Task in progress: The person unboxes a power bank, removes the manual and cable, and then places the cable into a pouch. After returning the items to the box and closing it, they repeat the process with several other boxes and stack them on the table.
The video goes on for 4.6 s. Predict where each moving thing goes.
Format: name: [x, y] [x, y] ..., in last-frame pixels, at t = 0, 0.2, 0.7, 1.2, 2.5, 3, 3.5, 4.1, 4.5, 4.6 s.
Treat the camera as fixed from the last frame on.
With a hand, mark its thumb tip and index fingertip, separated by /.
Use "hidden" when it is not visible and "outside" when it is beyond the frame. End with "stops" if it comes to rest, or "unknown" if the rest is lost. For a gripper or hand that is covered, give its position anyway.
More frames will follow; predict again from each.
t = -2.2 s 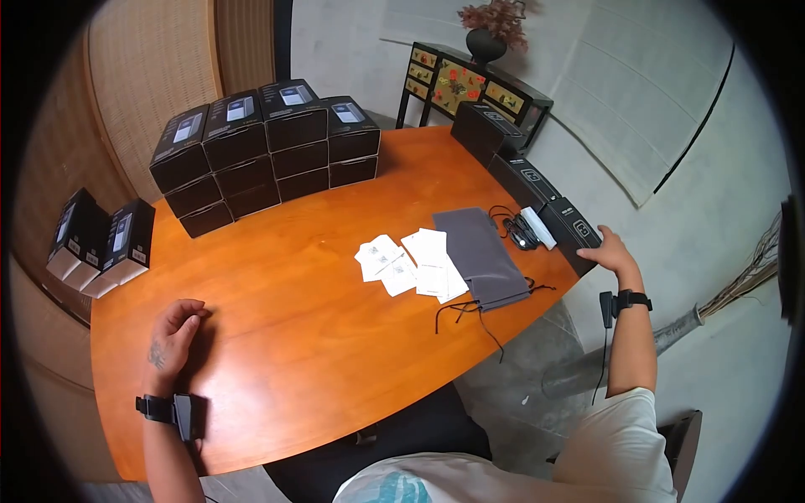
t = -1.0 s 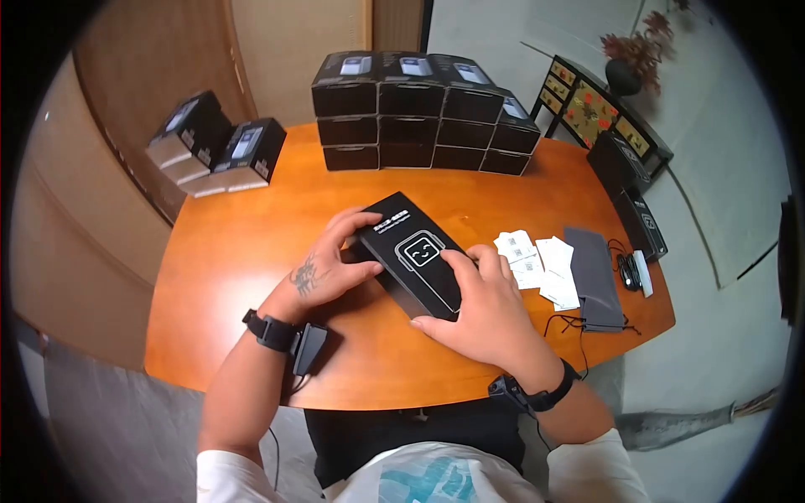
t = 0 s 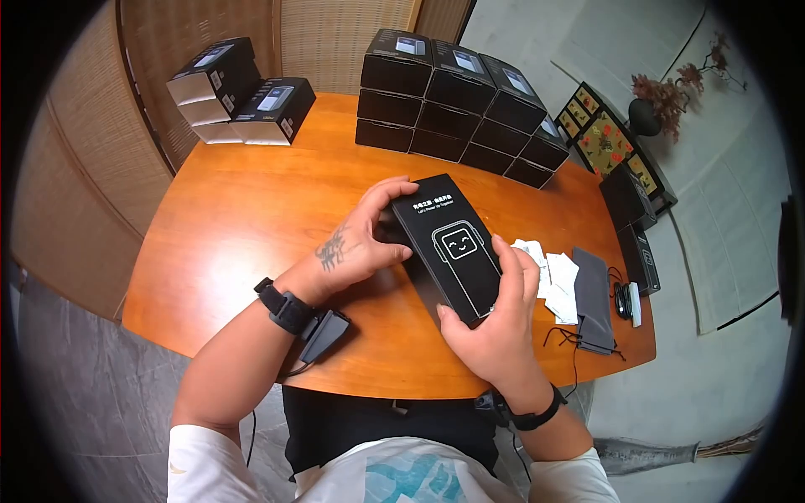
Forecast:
black box with smiling robot drawing: [450, 249] [454, 248] [452, 260] [422, 287] [417, 304] [423, 308] stops
small white card: [530, 253] [530, 253] [530, 253] [530, 253] [530, 253] [530, 253] [527, 257] [428, 289] [425, 320] [425, 320]
left hand: [407, 251]/[415, 188] [411, 253]/[418, 184] [414, 252]/[419, 189] [400, 205]/[406, 199] [361, 238]/[387, 225] [368, 256]/[398, 233] stops
right hand: [450, 310]/[499, 240] [454, 307]/[513, 241] [441, 319]/[503, 263] [481, 324]/[539, 251] [463, 328]/[471, 304] [540, 273]/[538, 273] [539, 272]/[539, 275] [462, 299]/[458, 276] [509, 282]/[509, 260] [546, 272]/[548, 253]

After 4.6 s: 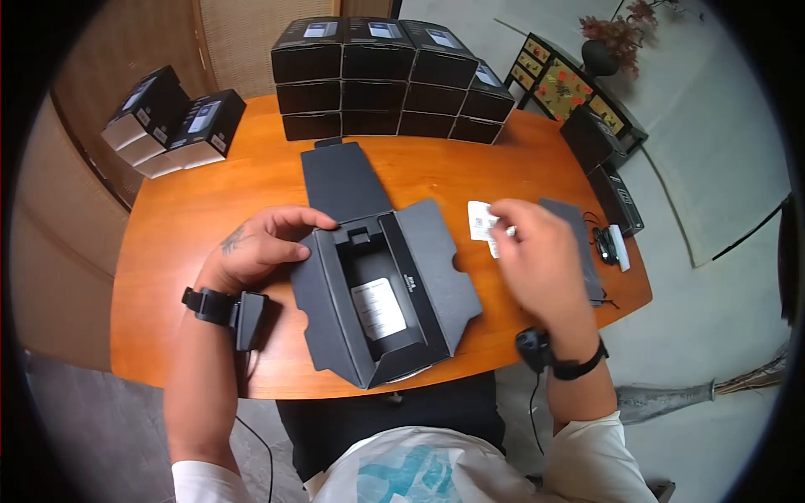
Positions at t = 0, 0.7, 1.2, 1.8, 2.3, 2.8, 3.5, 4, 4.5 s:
white folded manual: [533, 237] [546, 224] [372, 297] [378, 302] stops
gray drawstring pouch: [576, 243] [576, 243] [576, 243] [576, 243] [573, 248] [572, 243] [579, 241] [469, 186] [319, 210]
left hand: [307, 255]/[332, 225] [307, 256]/[331, 225] [307, 254]/[332, 226] [309, 258]/[330, 224] [302, 212]/[309, 191] [301, 205]/[307, 192] [304, 206]/[311, 195] [363, 307]/[340, 197] [313, 251]/[290, 176]
right hand: [500, 231]/[498, 210] [563, 232]/[560, 228] [408, 344]/[394, 328] [514, 287]/[515, 271] [601, 284]/[600, 282] [588, 287]/[588, 287] [622, 250]/[621, 249] [435, 261]/[442, 246] [368, 233]/[381, 232]

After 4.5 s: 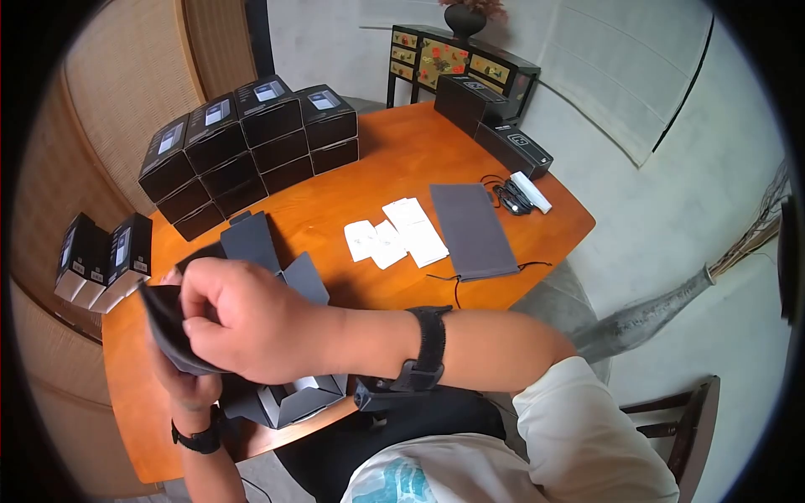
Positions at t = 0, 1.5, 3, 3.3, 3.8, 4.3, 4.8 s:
gray drawstring pouch: [176, 314] [196, 298] [215, 300] [218, 304] [147, 322] [135, 290] [142, 273]
coiled black cable: [512, 196] [521, 169] [223, 292] [210, 303] hidden hidden hidden
left hand: [202, 337]/[165, 292] [177, 315]/[176, 288] [197, 317]/[192, 296] [203, 326]/[192, 293] [111, 319]/[123, 310] [144, 326]/[144, 309] [130, 320]/[129, 293]
right hand: [194, 323]/[203, 317] [528, 174]/[528, 166] [252, 287]/[221, 278] [225, 303]/[195, 293] [143, 357]/[139, 327] [101, 294]/[112, 274] [136, 320]/[140, 295]

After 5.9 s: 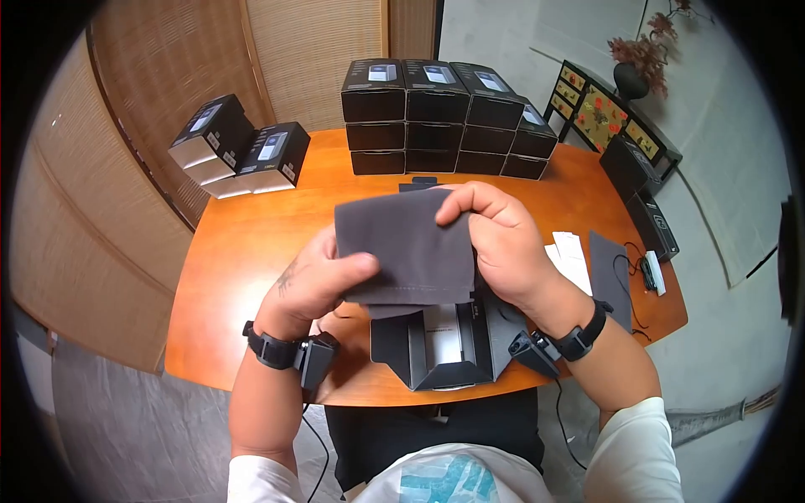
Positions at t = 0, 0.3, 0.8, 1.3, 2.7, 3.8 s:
black box with smiling robot drawing: [443, 332] [443, 332] [443, 332] [443, 332] [445, 316] [449, 317]
gray drawstring pouch: [405, 248] [405, 254] [408, 233] [429, 274] [452, 322] hidden
left hand: [370, 251]/[392, 218] [395, 253]/[385, 220] [402, 261]/[393, 232] [433, 317]/[427, 257] [423, 287]/[424, 228] [405, 274]/[423, 279]
right hand: [458, 226]/[432, 213] [425, 256]/[440, 193] [422, 262]/[416, 218] [453, 294]/[436, 240] [513, 319]/[513, 306] [468, 382]/[468, 361]

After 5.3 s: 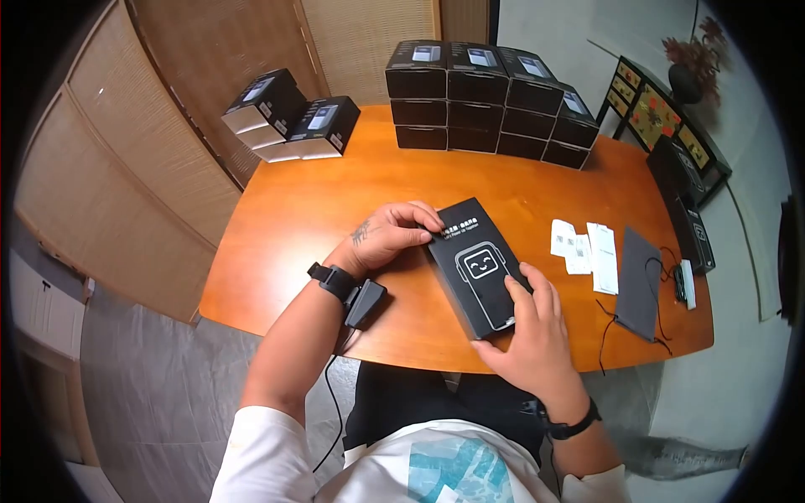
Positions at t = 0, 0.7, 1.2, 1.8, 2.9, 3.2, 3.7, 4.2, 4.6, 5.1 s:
black box with smiling robot drawing: [478, 267] [487, 239] [495, 241] [512, 213] [518, 196] [511, 203] [515, 213] [546, 240] hidden hidden
black sleeve with power bank picture: [323, 123] [339, 116] [393, 161] [392, 191] [403, 194] [403, 194] [414, 201] [486, 226] [500, 228] [583, 76]
left hand: [427, 238]/[436, 232] [307, 134]/[312, 127] [380, 184]/[376, 182] [351, 171]/[345, 160] [359, 182]/[367, 168] [359, 178]/[367, 161] [371, 178]/[380, 159] [442, 196]/[443, 181] [404, 179]/[427, 181] [419, 188]/[439, 195]
right hand: [480, 341]/[514, 279] [516, 310]/[506, 238] [514, 310]/[516, 239] [522, 277]/[541, 217] [549, 267]/[561, 200] [551, 277]/[555, 207] [560, 279]/[557, 210] [518, 295]/[526, 211] [565, 269]/[557, 203] [584, 82]/[611, 84]

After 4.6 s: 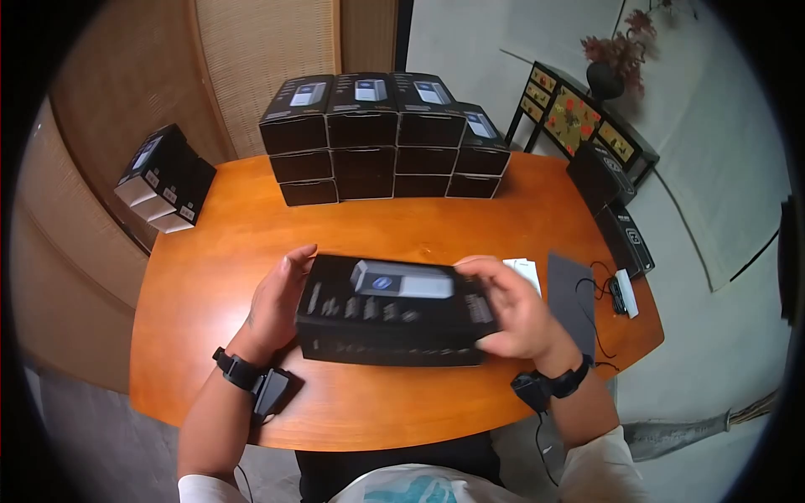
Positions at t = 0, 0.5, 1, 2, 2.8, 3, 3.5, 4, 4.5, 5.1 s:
black box with smiling robot drawing: [626, 239] [626, 239] [626, 239] [627, 240] [347, 270] [342, 287] [345, 290] [370, 324] [360, 353] [361, 354]
black sleeve with power bank picture: [395, 306] [490, 97] [478, 102] [485, 111] stops
left hand: [286, 257]/[314, 250] [303, 264]/[329, 265] [308, 265]/[332, 267] [306, 272]/[327, 273] [302, 279]/[288, 232] [297, 272]/[288, 233] [297, 293]/[310, 251] [310, 284]/[315, 260] [314, 283]/[315, 255] [353, 305]/[332, 277]
right hand: [476, 345]/[461, 266] [492, 105]/[525, 101] [490, 119]/[495, 116] [633, 259]/[652, 246] [365, 335]/[383, 268] [383, 345]/[377, 298] [398, 334]/[391, 306] [398, 351]/[406, 260] [383, 398]/[358, 367] [398, 355]/[423, 344]

